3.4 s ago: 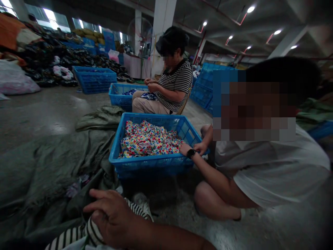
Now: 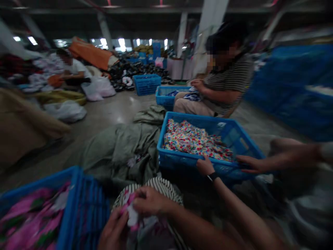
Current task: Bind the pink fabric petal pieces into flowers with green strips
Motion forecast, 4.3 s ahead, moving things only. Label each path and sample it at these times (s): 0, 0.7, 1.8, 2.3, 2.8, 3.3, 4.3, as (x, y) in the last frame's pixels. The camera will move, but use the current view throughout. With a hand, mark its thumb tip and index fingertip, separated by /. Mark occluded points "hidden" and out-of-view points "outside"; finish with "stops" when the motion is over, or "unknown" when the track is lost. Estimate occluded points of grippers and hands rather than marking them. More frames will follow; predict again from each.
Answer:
pink fabric flower with green trim: hidden (128, 207) (124, 210) (116, 218) hidden hidden hidden
small metal thread snips: hidden (142, 190) (142, 191) (146, 189) (151, 188) (162, 181) hidden

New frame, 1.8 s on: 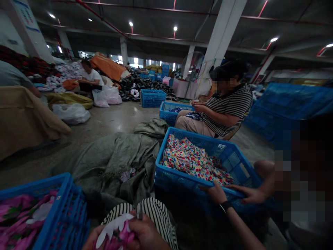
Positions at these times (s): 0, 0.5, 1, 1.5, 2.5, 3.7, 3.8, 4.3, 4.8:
pink fabric flower with green trim: (117, 233) (108, 240) hidden hidden hidden hidden hidden hidden hidden
pink fabric flower with green trim: hidden hidden hidden hidden (128, 237) outside (129, 243) (119, 236) (128, 217)
small metal thread snips: (139, 212) (144, 211) (150, 209) (161, 203) hidden hidden hidden (143, 205) (144, 202)
right hand: (129, 218)/(130, 224) (110, 240)/outside (146, 212)/(147, 220) (154, 205)/(157, 214) unknown

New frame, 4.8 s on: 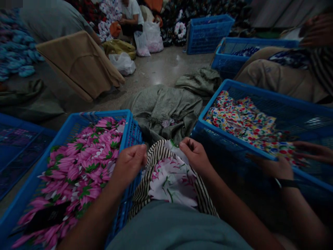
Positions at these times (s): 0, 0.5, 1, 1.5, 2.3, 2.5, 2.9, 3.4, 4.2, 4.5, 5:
pink fabric flower with green trim: (174, 149) (170, 160) (169, 160) (166, 163) (172, 164) (173, 170) (171, 163) (172, 158) (175, 186) (178, 186) (179, 188)
small metal thread snips: (189, 144) (194, 145) (184, 148) (183, 149) (183, 152) (186, 152) (189, 151) (193, 147) hidden hidden hidden
left hand: (147, 145)/(146, 161) (168, 153)/(171, 149) (164, 153)/(165, 153) (163, 152)/(163, 155) (167, 155)/(169, 156) (170, 159)/(171, 158) (163, 154)/(165, 155) (156, 154)/(161, 153) (175, 165)/(175, 170) (178, 170)/(177, 178) (178, 173)/(174, 181)
right hand: (181, 144)/(185, 151) (180, 145)/(178, 149) (174, 150)/(176, 152) (169, 162)/(169, 157) (181, 151)/(178, 149) (176, 153)/(177, 155) (177, 151)/(179, 155) (182, 146)/(185, 150) (182, 160)/(179, 166) (181, 169)/(179, 175) (181, 166)/(182, 176)

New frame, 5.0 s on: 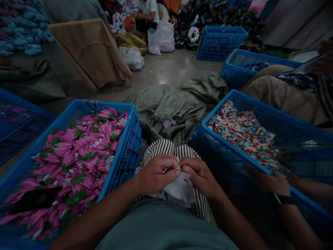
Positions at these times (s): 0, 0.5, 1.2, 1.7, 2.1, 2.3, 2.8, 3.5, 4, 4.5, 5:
pink fabric flower with green trim: (180, 187) (178, 178) (174, 168) (173, 154) (110, 134) hidden hidden hidden hidden hidden hidden
pink fabric flower with green trim: hidden hidden hidden hidden hidden hidden hidden (180, 167) (176, 171) (175, 178) (175, 184)
small metal thread snips: hidden (193, 162) (192, 158) (196, 155) (192, 153) (202, 153) (205, 160) (199, 158) (190, 164) (201, 158) (201, 160)
left hand: (181, 172)/(176, 179) (179, 155)/(173, 162) (176, 162)/(175, 154) (165, 140)/(173, 152) unknown
right hand: (185, 166)/(183, 177) (183, 166)/(181, 165) (183, 158)/(183, 161) (184, 156)/(183, 160) (182, 152)/(184, 159) (193, 151)/(196, 157) (197, 157)/(198, 163) (187, 160)/(187, 160) (185, 168)/(185, 160) (197, 157)/(191, 164) (193, 168)/(191, 180)

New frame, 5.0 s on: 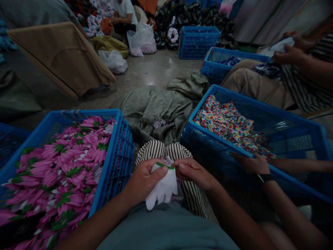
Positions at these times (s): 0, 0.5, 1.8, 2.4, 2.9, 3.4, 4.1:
pink fabric flower with green trim: (163, 183) (164, 179) (170, 174) (169, 190) (168, 181) (171, 166) (170, 167)
left hand: (170, 168)/(169, 174) (166, 164)/(166, 166) (170, 158)/(168, 160) (173, 161)/(171, 165) (169, 155)/(166, 159) (170, 160)/(166, 156) (169, 158)/(169, 159)
right hand: (178, 164)/(179, 177) (189, 151)/(178, 161) (180, 164)/(176, 166) (180, 162)/(170, 165) (188, 155)/(177, 159) (175, 162)/(176, 165) (177, 158)/(178, 167)

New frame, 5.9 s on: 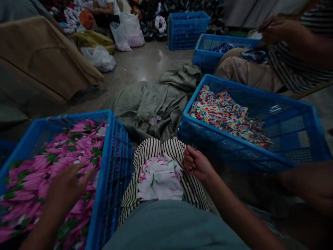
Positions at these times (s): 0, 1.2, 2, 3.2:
pink fabric flower with green trim: hidden (152, 143) (164, 157) (165, 162)
small metal thread snips: (194, 149) (184, 145) (183, 150) (187, 150)
left hand: (108, 167)/(105, 167) (152, 134)/(152, 136) (166, 147)/(167, 147) (168, 150)/(167, 153)
right hand: (186, 145)/(188, 155) (173, 144)/(174, 147) (175, 146)/(177, 150) (183, 154)/(179, 145)

